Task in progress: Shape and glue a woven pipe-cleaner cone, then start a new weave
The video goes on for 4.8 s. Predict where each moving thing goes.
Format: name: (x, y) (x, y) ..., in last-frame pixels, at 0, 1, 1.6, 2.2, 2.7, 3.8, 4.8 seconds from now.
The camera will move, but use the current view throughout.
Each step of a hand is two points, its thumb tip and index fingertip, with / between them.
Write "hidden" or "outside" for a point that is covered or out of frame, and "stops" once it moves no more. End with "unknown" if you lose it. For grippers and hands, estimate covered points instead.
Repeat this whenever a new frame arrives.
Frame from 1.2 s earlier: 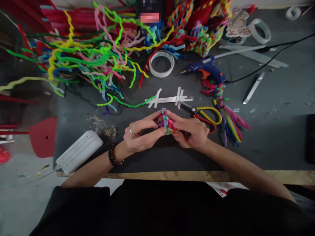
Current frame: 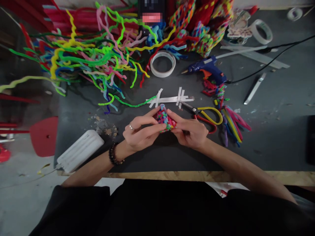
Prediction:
multicolored woven pipe-cleaner cone: (165, 119) (168, 124) (169, 128) (169, 124) (166, 121) (164, 119) (165, 118)
left hand: (162, 126)/(167, 128) (161, 131)/(168, 135) (162, 133)/(167, 136) (161, 131)/(169, 134) (163, 131)/(170, 134) (155, 121)/(160, 122) (157, 118)/(159, 113)
right hand: (171, 129)/(169, 128) (170, 132)/(173, 117) (169, 138)/(171, 115) (170, 133)/(169, 116) (172, 128)/(166, 125) (178, 125)/(177, 114) (174, 117)/(175, 120)

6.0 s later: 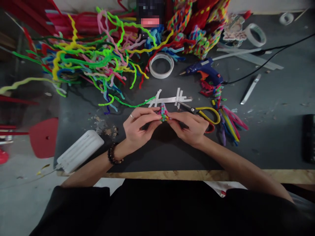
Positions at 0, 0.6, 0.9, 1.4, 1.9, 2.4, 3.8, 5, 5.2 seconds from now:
multicolored woven pipe-cleaner cone: (164, 113) (164, 117) (165, 117) (167, 122) (167, 122) (167, 118) (163, 117) stops
left hand: (160, 120)/(162, 117) (162, 121)/(164, 118) (161, 124)/(167, 124) (158, 131)/(167, 134) (157, 131)/(167, 134) (160, 128)/(168, 128) (164, 125)/(161, 111) (158, 121)/(163, 115) (159, 123)/(166, 116)
right hand: (170, 121)/(166, 117) (167, 121)/(163, 120) (167, 125)/(164, 127) (167, 134)/(167, 138) (168, 135)/(167, 136) (169, 130)/(166, 132) (174, 115)/(169, 116) (166, 122)/(164, 114) (166, 120)/(165, 115)

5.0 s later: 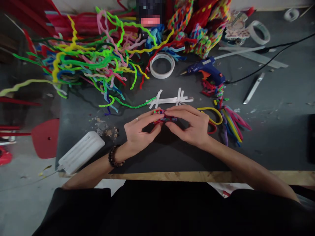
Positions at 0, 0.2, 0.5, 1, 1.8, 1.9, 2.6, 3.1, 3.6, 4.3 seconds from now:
left hand: (159, 122)/(164, 116) (160, 123)/(167, 116) (162, 124)/(167, 114) (162, 125)/(167, 112) (162, 120)/(159, 107) (162, 120)/(159, 107) (169, 127)/(160, 99) (161, 122)/(164, 108) (157, 123)/(168, 113) (164, 122)/(163, 108)
right hand: (167, 123)/(165, 115) (167, 121)/(166, 116) (166, 121)/(168, 115) (162, 125)/(169, 116) (171, 117)/(166, 110) (171, 116)/(167, 110) (169, 118)/(166, 113) (170, 118)/(170, 113) (165, 124)/(169, 116) (172, 118)/(169, 111)

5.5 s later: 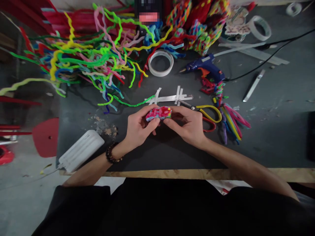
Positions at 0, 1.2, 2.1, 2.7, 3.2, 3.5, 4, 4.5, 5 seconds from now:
multicolored woven pipe-cleaner cone: (159, 114) (164, 110) (161, 115) (162, 118) (163, 114) (165, 112) (165, 113) (161, 116) (164, 114)
left hand: (159, 120)/(160, 107) (159, 118)/(158, 116) (159, 121)/(163, 119) (159, 129)/(166, 131) (160, 124)/(164, 121) (160, 122)/(163, 118) (160, 122)/(164, 118) (157, 124)/(163, 124) (159, 121)/(163, 120)
right hand: (165, 121)/(164, 109) (172, 115)/(173, 108) (167, 121)/(162, 120) (168, 131)/(161, 135) (169, 124)/(164, 124) (170, 122)/(166, 124) (169, 123)/(166, 125) (171, 128)/(165, 130) (167, 126)/(163, 124)

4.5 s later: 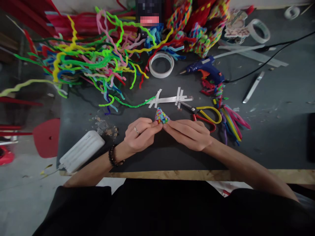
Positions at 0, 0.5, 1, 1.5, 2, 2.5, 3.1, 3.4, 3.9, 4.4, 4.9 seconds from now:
multicolored woven pipe-cleaner cone: (162, 117) (164, 115) (162, 121) (162, 121) (162, 121) (163, 122) (163, 120) (164, 120) (163, 120) (160, 111) (162, 112)
left hand: (157, 124)/(164, 125) (159, 122)/(163, 121) (160, 120)/(162, 118) (161, 121)/(161, 118) (160, 121)/(162, 119) (160, 120)/(163, 118) (161, 121)/(162, 117) (161, 121)/(164, 119) (159, 118)/(161, 117) (155, 113)/(152, 105) (157, 116)/(154, 107)
right hand: (172, 129)/(166, 131) (168, 127)/(164, 125) (168, 120)/(165, 119) (168, 120)/(164, 120) (167, 121)/(163, 120) (168, 120)/(164, 119) (170, 120)/(165, 120) (169, 120)/(164, 120) (168, 120)/(163, 114) (171, 117)/(166, 115) (172, 115)/(169, 111)

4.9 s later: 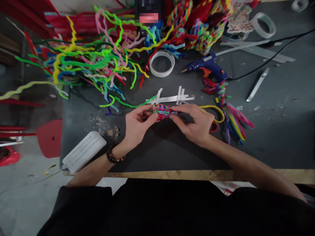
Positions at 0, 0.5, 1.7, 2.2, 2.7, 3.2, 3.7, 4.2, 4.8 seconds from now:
multicolored woven pipe-cleaner cone: (163, 112) (162, 113) (172, 115) (165, 116) (162, 115) (162, 112) (165, 111) stops
left hand: (158, 115)/(155, 107) (160, 117)/(155, 110) (162, 125)/(169, 128) (164, 123)/(161, 110) (167, 127)/(162, 103) (161, 116)/(159, 114) (163, 120)/(157, 103) (161, 120)/(157, 107) (159, 119)/(155, 108)
right hand: (173, 115)/(171, 110) (172, 117)/(168, 115) (170, 123)/(171, 104) (167, 122)/(169, 111) (172, 116)/(171, 113) (171, 117)/(169, 106) (170, 115)/(173, 109) (169, 119)/(169, 118) (169, 118)/(168, 115)

